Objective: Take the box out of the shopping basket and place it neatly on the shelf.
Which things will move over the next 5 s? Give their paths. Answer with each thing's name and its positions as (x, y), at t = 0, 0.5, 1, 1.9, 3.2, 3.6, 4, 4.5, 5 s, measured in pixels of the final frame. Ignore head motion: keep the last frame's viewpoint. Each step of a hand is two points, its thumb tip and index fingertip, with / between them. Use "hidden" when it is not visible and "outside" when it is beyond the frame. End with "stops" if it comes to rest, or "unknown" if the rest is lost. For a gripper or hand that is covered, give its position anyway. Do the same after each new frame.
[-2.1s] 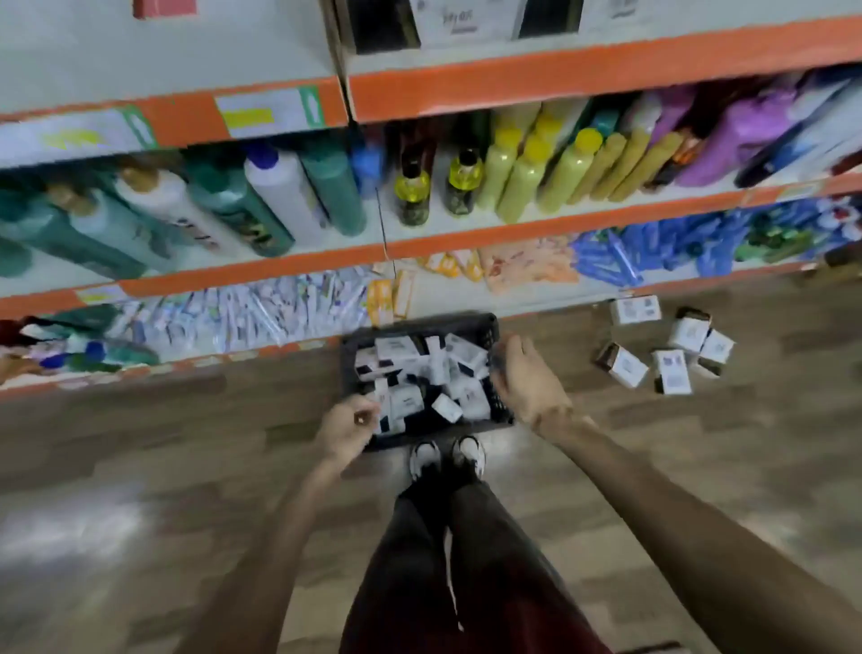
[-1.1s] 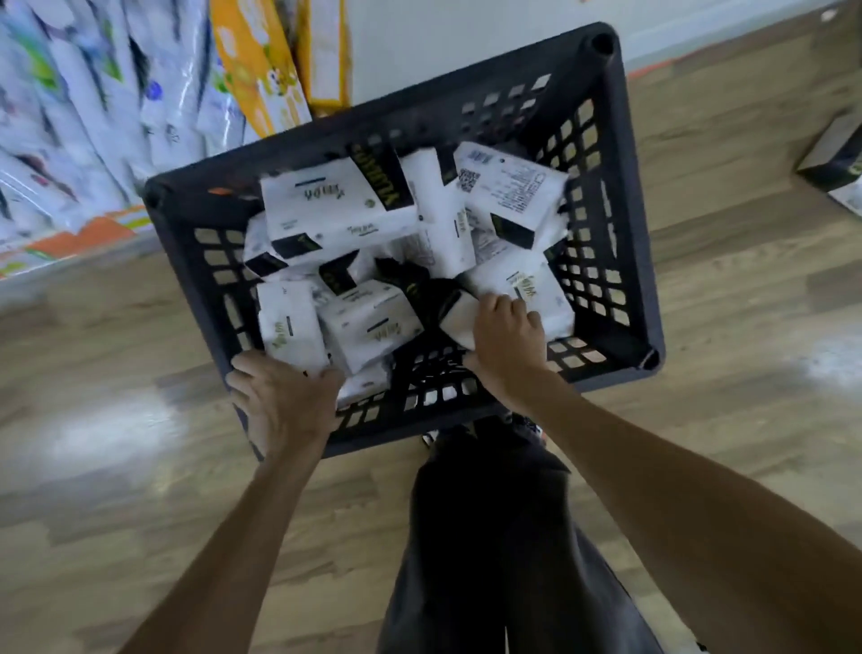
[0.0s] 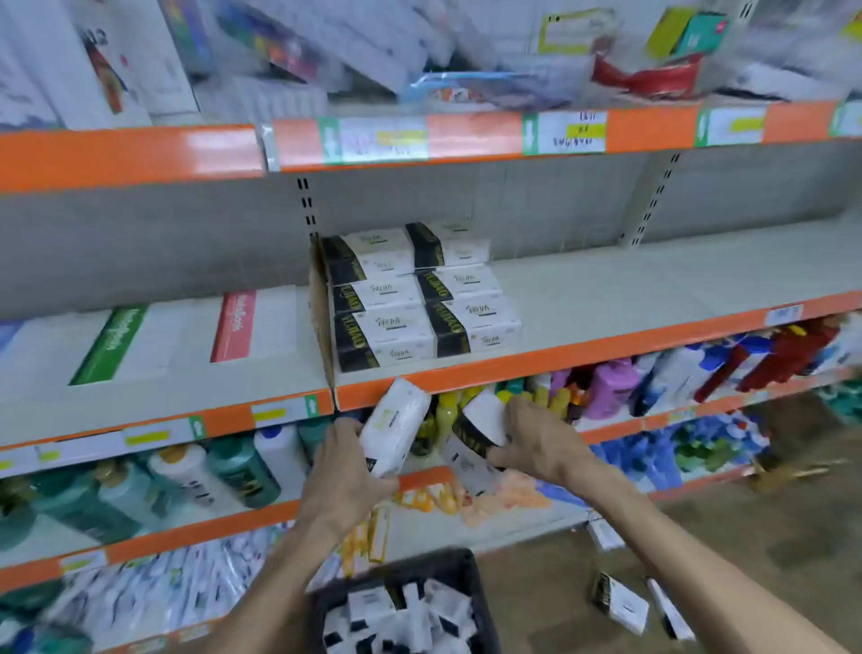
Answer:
white and black tissue pack: (395, 426) (410, 270) (404, 295) (380, 307) (378, 272) stops
white and black tissue pack: (478, 438) (498, 281) (491, 298) (482, 296) (466, 266) stops
left hand: (398, 475)/(364, 436) (408, 311)/(384, 266) (427, 313)/(400, 289) (385, 315)/(379, 282) (413, 322)/(402, 280) (367, 550)/(373, 541) outside (369, 621)/(364, 633) (369, 609)/(365, 616)
right hand: (487, 453)/(512, 426) (534, 274)/(562, 280) (537, 274)/(533, 268) (536, 309)/(512, 271) (501, 294)/(498, 261) (486, 472)/(490, 452) (468, 598)/(480, 588) (432, 642)/(444, 628) (412, 639)/(432, 622)

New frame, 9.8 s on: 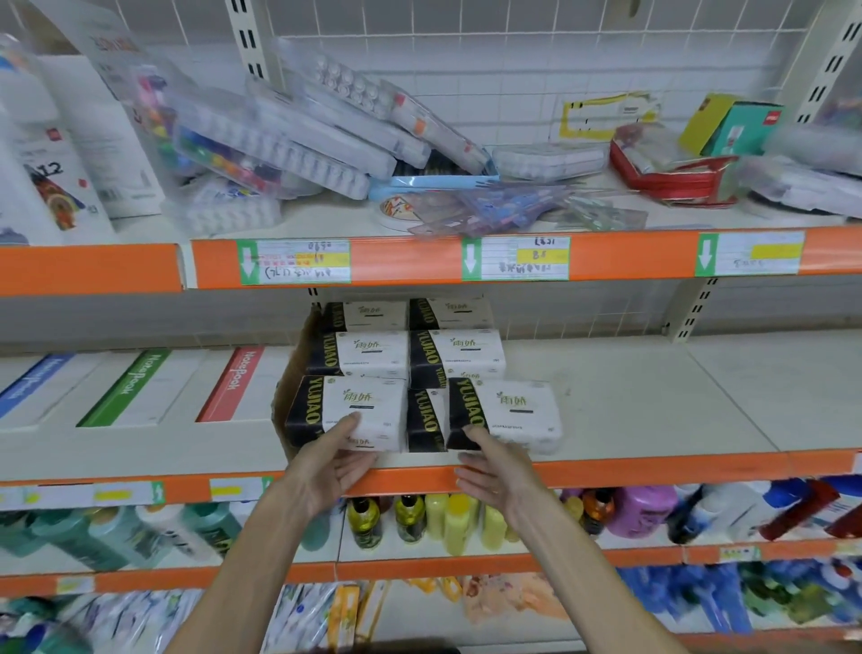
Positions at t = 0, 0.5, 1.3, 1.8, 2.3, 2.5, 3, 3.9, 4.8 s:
white and black tissue pack: (346, 413) (347, 408) (348, 395) stops
white and black tissue pack: (504, 414) (505, 401) (458, 396) stops
left hand: (366, 415)/(367, 430) (369, 412)/(366, 421) (348, 410)/(355, 441) (336, 449)/(340, 452) (310, 470)/(312, 423) (318, 459)/(313, 410) outside outside outside
right hand: (459, 427)/(467, 443) (493, 397)/(548, 404) (460, 407)/(505, 411) (457, 423)/(509, 417) (454, 439)/(497, 412) (456, 448)/(495, 413) (426, 650)/(442, 630) outside outside

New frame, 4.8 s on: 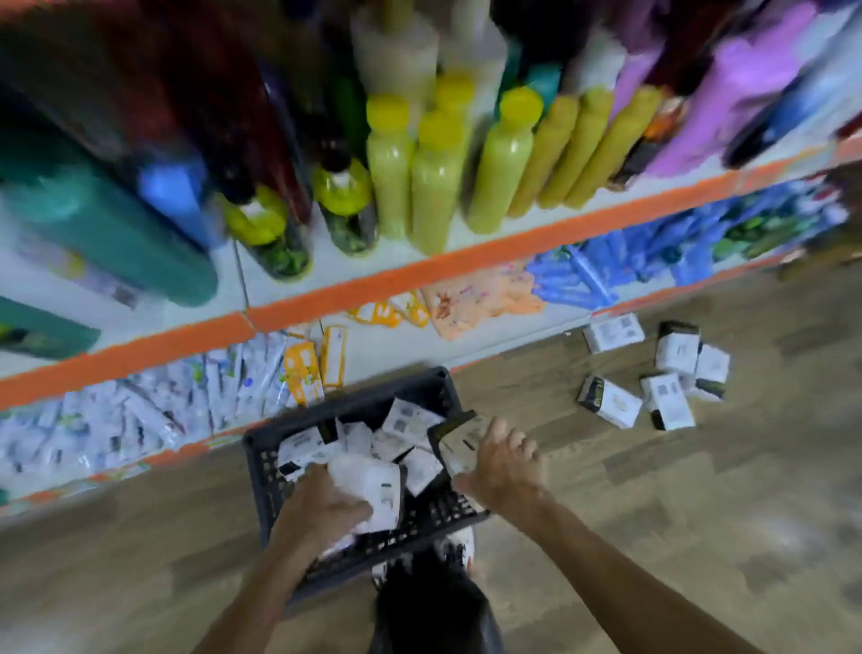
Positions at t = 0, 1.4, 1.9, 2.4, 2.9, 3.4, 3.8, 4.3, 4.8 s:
white and black tissue pack: (366, 492) hidden hidden outside hidden outside outside outside outside
white and black tissue pack: (462, 452) hidden hidden outside outside outside outside outside outside

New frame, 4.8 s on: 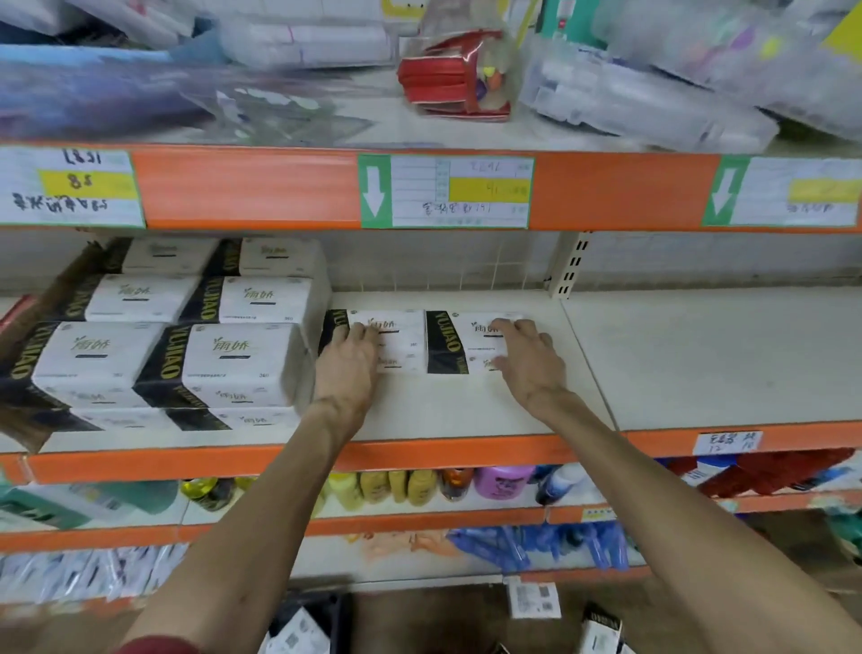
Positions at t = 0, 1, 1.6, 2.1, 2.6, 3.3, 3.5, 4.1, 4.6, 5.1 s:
white and black tissue pack: (373, 340) (370, 298) stops
white and black tissue pack: (473, 341) (457, 297) stops
white and black tissue pack: hidden hidden hidden outside outside outside outside outside (145, 597) (335, 497)
white and black tissue pack: (299, 634) (299, 634) (299, 634) (299, 634) (299, 634) (299, 640) (291, 645) (250, 600) (244, 555) (419, 434)
left hand: (364, 365)/(368, 328) (364, 326)/(370, 288) (363, 419)/(371, 384) (116, 647)/(135, 609) outside outside outside outside/(189, 623) (90, 649)/(114, 547) (284, 542)/(293, 445)
right hand: (504, 356)/(497, 321) (473, 312)/(476, 282) (405, 376)/(407, 353) (202, 592)/(213, 579) outside outside/(319, 630) outside/(313, 637) outside/(293, 597) outside/(299, 530) (437, 529)/(459, 410)

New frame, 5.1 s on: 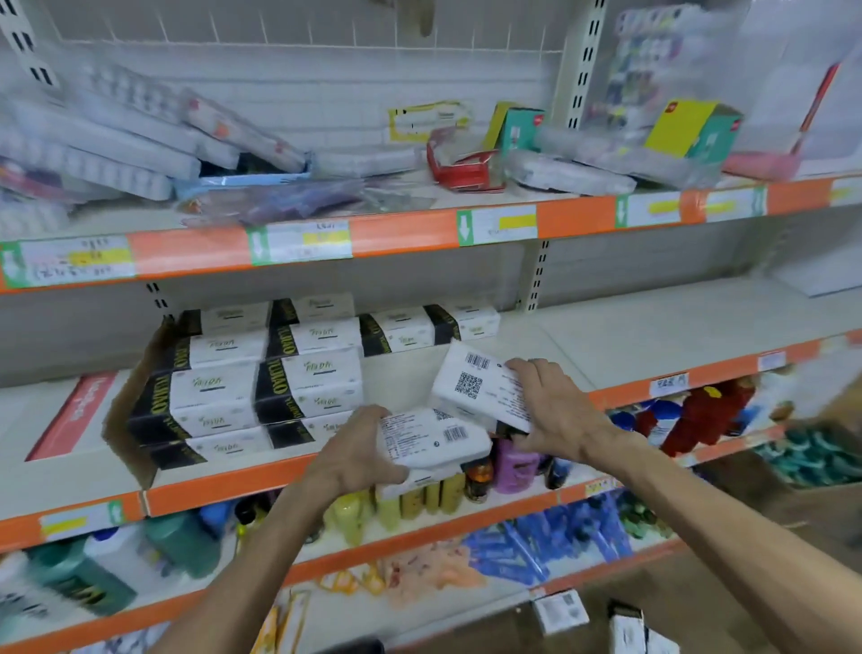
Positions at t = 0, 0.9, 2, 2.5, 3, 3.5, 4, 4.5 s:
white and black tissue pack: (431, 446) (448, 378) (432, 372) (433, 372) (431, 370) (420, 362) (412, 351) (417, 348)
white and black tissue pack: (482, 387) (511, 364) (540, 358) (531, 361) (516, 361) (489, 352) (478, 343) (483, 339)
left hand: (409, 475)/(391, 418) (445, 403)/(403, 379) (421, 382)/(403, 353) (418, 382)/(405, 353) (423, 392)/(403, 356) (403, 371)/(393, 355) (387, 362)/(385, 352) (421, 372)/(408, 346)
right hand: (511, 440)/(507, 362) (522, 386)/(525, 346) (571, 334)/(563, 340) (549, 335)/(561, 348) (528, 365)/(536, 339) (506, 359)/(506, 337) (512, 351)/(494, 329) (498, 344)/(490, 320)

